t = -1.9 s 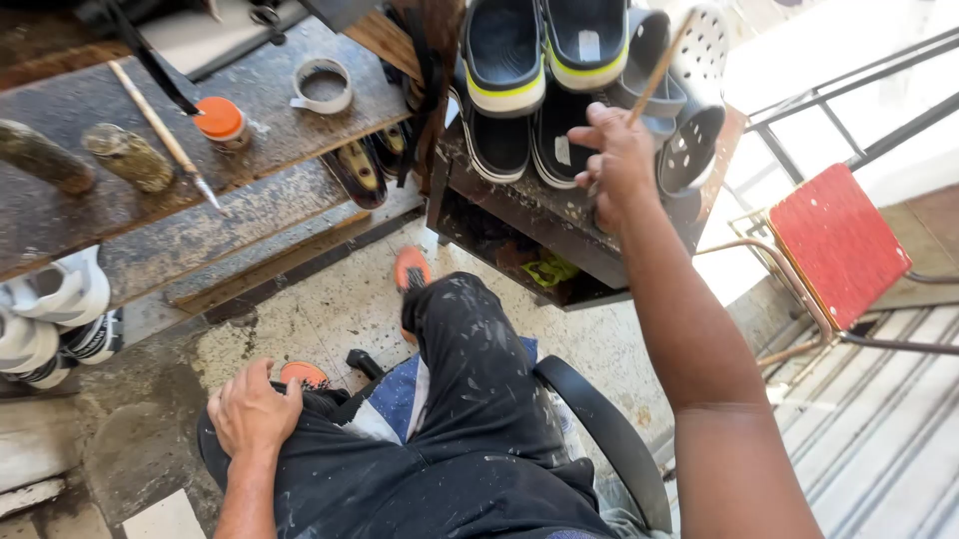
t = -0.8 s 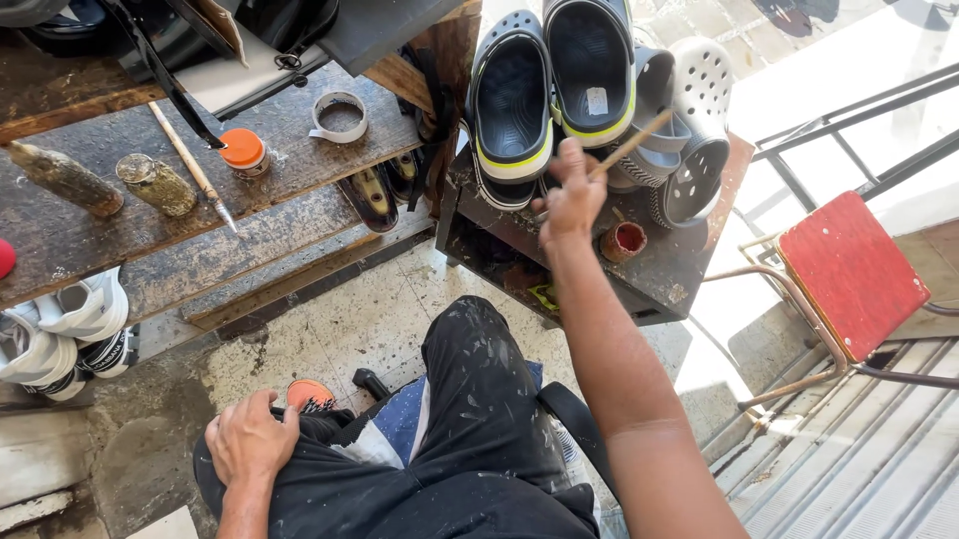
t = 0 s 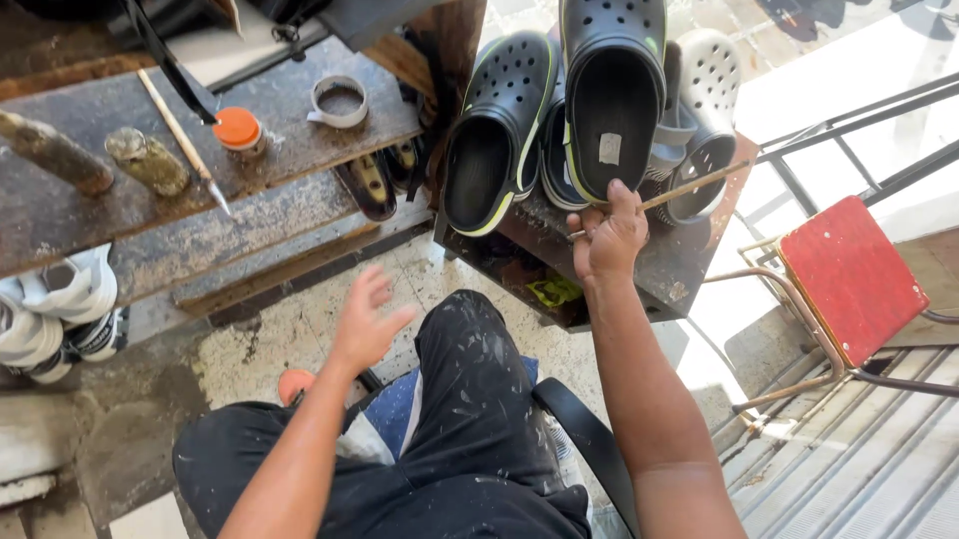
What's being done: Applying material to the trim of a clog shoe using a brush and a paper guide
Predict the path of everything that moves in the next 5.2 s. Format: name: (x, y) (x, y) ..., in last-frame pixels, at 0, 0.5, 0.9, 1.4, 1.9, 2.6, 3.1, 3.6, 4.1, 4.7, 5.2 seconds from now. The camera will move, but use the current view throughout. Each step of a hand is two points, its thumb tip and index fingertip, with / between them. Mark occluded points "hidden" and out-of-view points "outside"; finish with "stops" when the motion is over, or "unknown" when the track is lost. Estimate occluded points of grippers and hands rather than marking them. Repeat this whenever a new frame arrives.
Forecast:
black clog with lime trim: (613, 90) (685, 224) (673, 224) (562, 258) (456, 303) (438, 358) (445, 360) (451, 361) (440, 379) stops
black clog with lime trim: (498, 133) (477, 147) (523, 97) (490, 161) stops
long wooden-handled paintbrush: (668, 196) (733, 343) (723, 336) (682, 335) (559, 363) (496, 323) (508, 311) (511, 301) (521, 316) (514, 316) (504, 319)
left hand: (413, 310)/(376, 267) (468, 245)/(456, 235) (520, 178)/(500, 167) (470, 181)/(464, 144) (453, 314)/(414, 277) (444, 380)/(398, 314) (455, 374)/(409, 319) (454, 369)/(413, 325) (422, 360)/(424, 349) (455, 390)/(437, 375) (444, 385)/(429, 378)
right hand: (615, 185)/(613, 191) (687, 346)/(672, 335) (674, 348)/(658, 318) (628, 355)/(613, 335) (514, 399)/(529, 336) (462, 372)/(484, 317) (482, 362)/(483, 321) (476, 359)/(490, 325) (475, 370)/(484, 342) stops

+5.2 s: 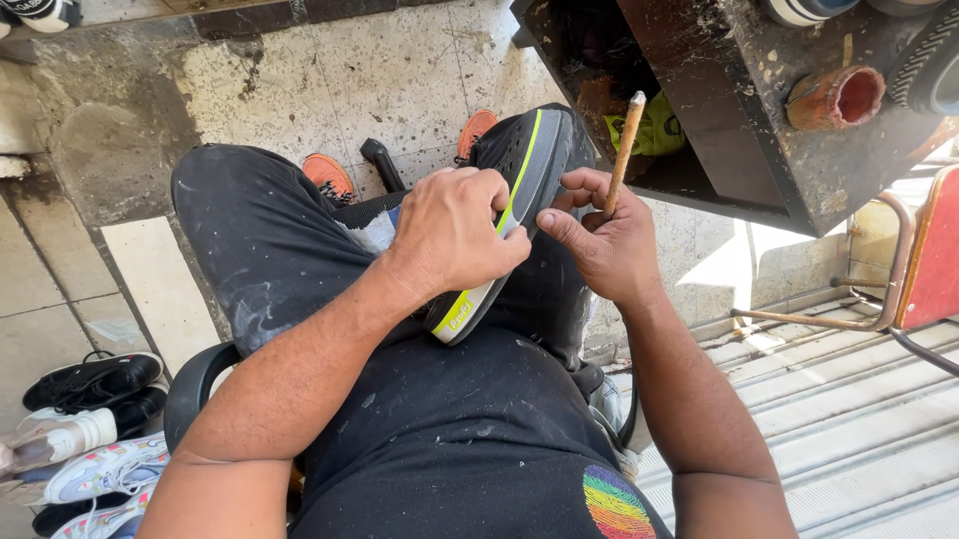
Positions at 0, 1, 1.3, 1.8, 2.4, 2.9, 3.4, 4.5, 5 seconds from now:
black clog with lime trim: (506, 219) (508, 231) (523, 221) (533, 180) (549, 270) (560, 286) stops
long wooden-handled paintbrush: (620, 165) outside outside outside (935, 156) (957, 148) (763, 305) (721, 327) (736, 334)
left hand: (515, 231)/(495, 213) (496, 229)/(504, 198) (513, 223)/(513, 192) (521, 185)/(522, 153) (563, 259)/(560, 227) (582, 277)/(583, 250) stops
right hand: (547, 214)/(568, 182) (943, 116)/(949, 106) (921, 107)/(925, 94) outside (918, 127)/(916, 137) outside/(955, 119) (676, 292)/(699, 295) (639, 301)/(646, 318) (647, 307)/(657, 327)

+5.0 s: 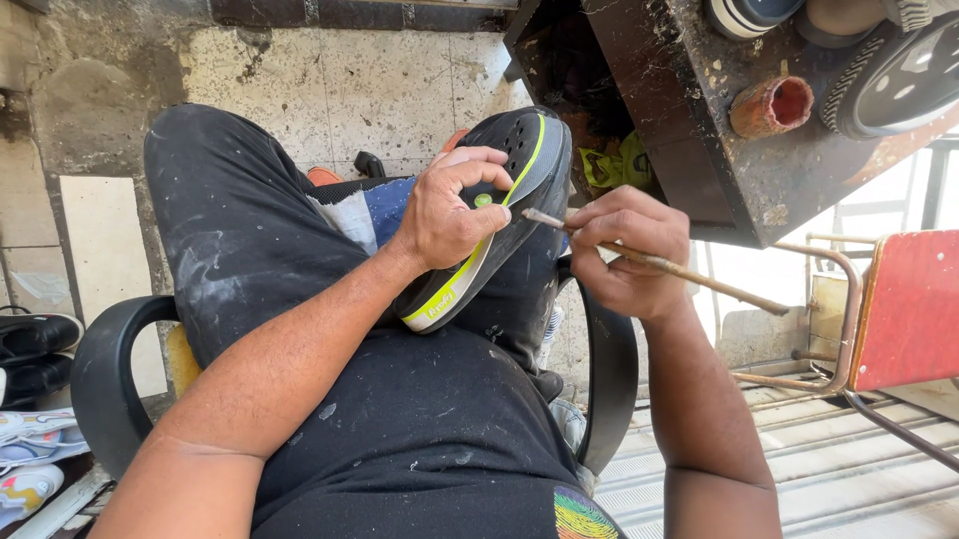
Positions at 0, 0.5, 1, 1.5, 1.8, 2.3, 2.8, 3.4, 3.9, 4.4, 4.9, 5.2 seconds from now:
long wooden-handled paintbrush: (652, 260) (635, 262) (668, 246) (640, 256) (644, 235) (844, 199) (893, 106) (867, 152) (665, 241) (596, 283) (579, 308) (615, 269)
left hand: (507, 213)/(513, 186) (508, 212)/(513, 185) (505, 213)/(511, 184) (503, 212)/(508, 183) (500, 210)/(506, 179) (499, 229)/(489, 179) (485, 231)/(485, 187) (484, 223)/(489, 182) stops
right hand: (569, 233)/(576, 251) (558, 230)/(559, 245) (587, 213)/(595, 225) (561, 214)/(570, 234) (566, 195)/(577, 203) (773, 137)/(779, 161) (831, 105)/(827, 97) (856, 134)/(859, 144) (576, 240)/(598, 239) (534, 256)/(527, 273) (518, 279)/(513, 294) (540, 240)/(542, 258)

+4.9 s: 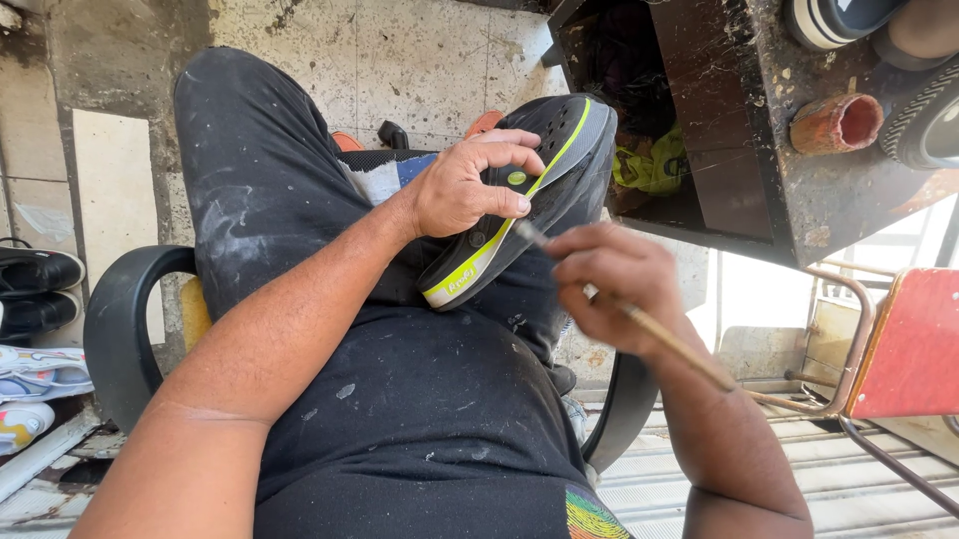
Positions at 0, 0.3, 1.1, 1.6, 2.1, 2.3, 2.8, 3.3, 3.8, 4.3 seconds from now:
long wooden-handled paintbrush: (625, 307) (669, 271) (695, 263) (670, 265) (659, 274) (662, 279) (817, 314) outside (942, 191) (864, 248)
left hand: (532, 208)/(543, 167) (532, 209)/(544, 170) (536, 217)/(548, 175) (534, 214)/(545, 172) (526, 265)/(531, 168) (525, 258)/(510, 183) (510, 233)/(514, 180) (530, 233)/(532, 176) (534, 230)/(538, 177) (526, 227)/(538, 189)
right hand: (562, 270)/(557, 285) (590, 232)/(592, 251) (627, 197)/(629, 216) (594, 217)/(603, 226) (573, 229)/(586, 237) (582, 231)/(593, 240) (669, 228)/(679, 264) (912, 141)/(921, 127) (924, 162)/(940, 168) (883, 214)/(864, 223)

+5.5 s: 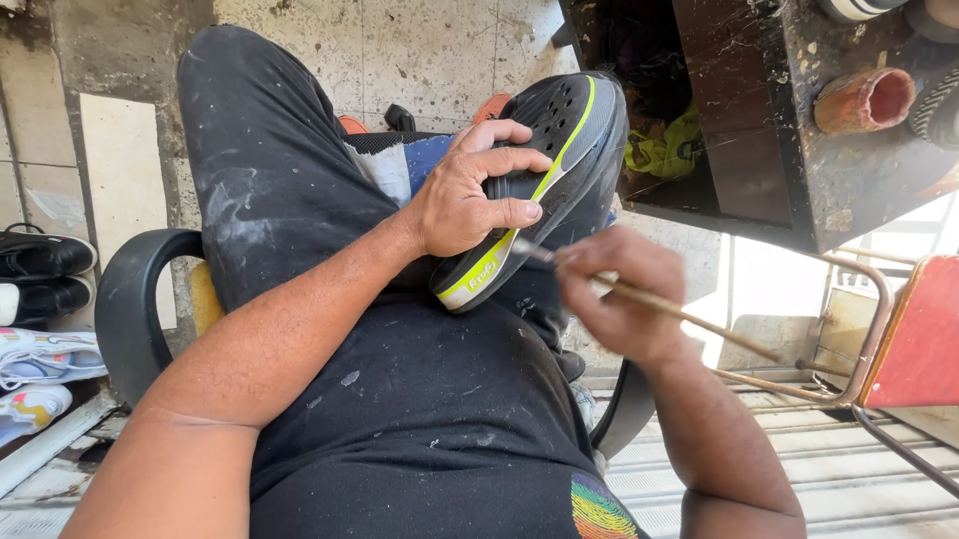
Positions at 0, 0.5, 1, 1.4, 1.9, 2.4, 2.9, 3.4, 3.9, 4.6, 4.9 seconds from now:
long wooden-handled paintbrush: (644, 298) (646, 323) (693, 291) (714, 250) (681, 280) (684, 211) outside outside outside (651, 288) (640, 283)
left hand: (542, 214)/(547, 162) (538, 216)/(546, 163) (544, 219)/(549, 167) (544, 225)/(552, 171) (544, 222)/(551, 169) (544, 221)/(549, 168) (530, 243)/(526, 157) (510, 230)/(528, 178) (512, 228)/(529, 179) (513, 225)/(531, 171) (514, 225)/(532, 171)
right hand: (560, 264)/(566, 274) (561, 277)/(566, 286) (604, 235)/(606, 239) (627, 212)/(632, 226) (595, 236)/(607, 248) (649, 176)/(656, 199) outside (933, 115)/(940, 107) (953, 134)/outside (550, 276)/(570, 277) (539, 276)/(556, 277)

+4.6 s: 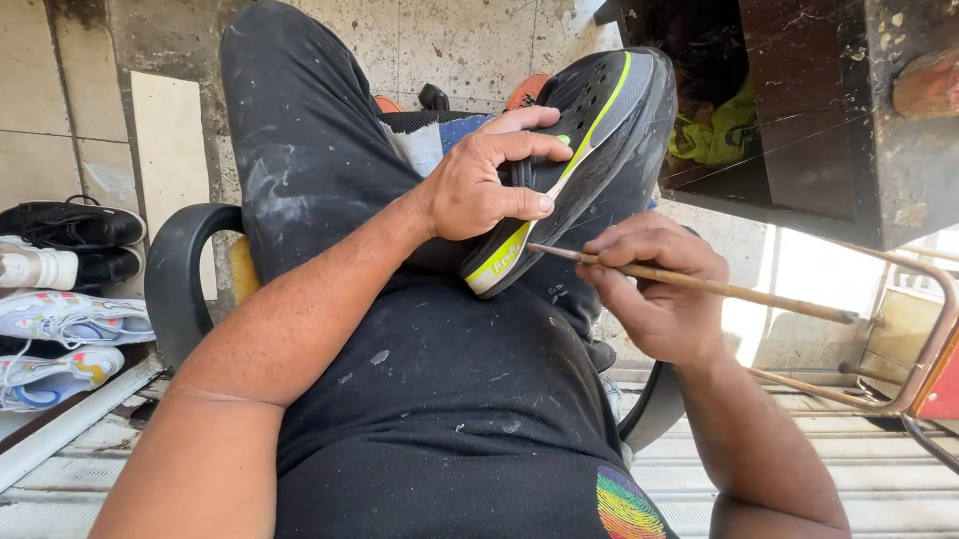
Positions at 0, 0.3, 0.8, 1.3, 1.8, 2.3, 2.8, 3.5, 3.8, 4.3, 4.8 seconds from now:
long wooden-handled paintbrush: (689, 281) (677, 275) (653, 315) (667, 254) (681, 250) (739, 210) (662, 189) (659, 180) (664, 183) (651, 183) (650, 176)
left hand: (545, 211)/(566, 155) (546, 211)/(568, 155) (550, 214)/(569, 158) (546, 216)/(567, 160) (551, 214)/(566, 155) (557, 200)/(558, 175) (564, 241)/(554, 200) (556, 259)/(555, 217) (560, 265)/(555, 221) (556, 263)/(551, 220) (548, 262)/(544, 222)
right hand: (582, 264)/(603, 266) (570, 265)/(588, 265) (558, 286)/(566, 293) (559, 256)/(581, 261) (578, 233)/(599, 250) (662, 228)/(652, 241) (580, 209)/(609, 189) (568, 202)/(583, 179) (576, 208)/(584, 189) (583, 210)/(582, 190) (570, 213)/(580, 185)

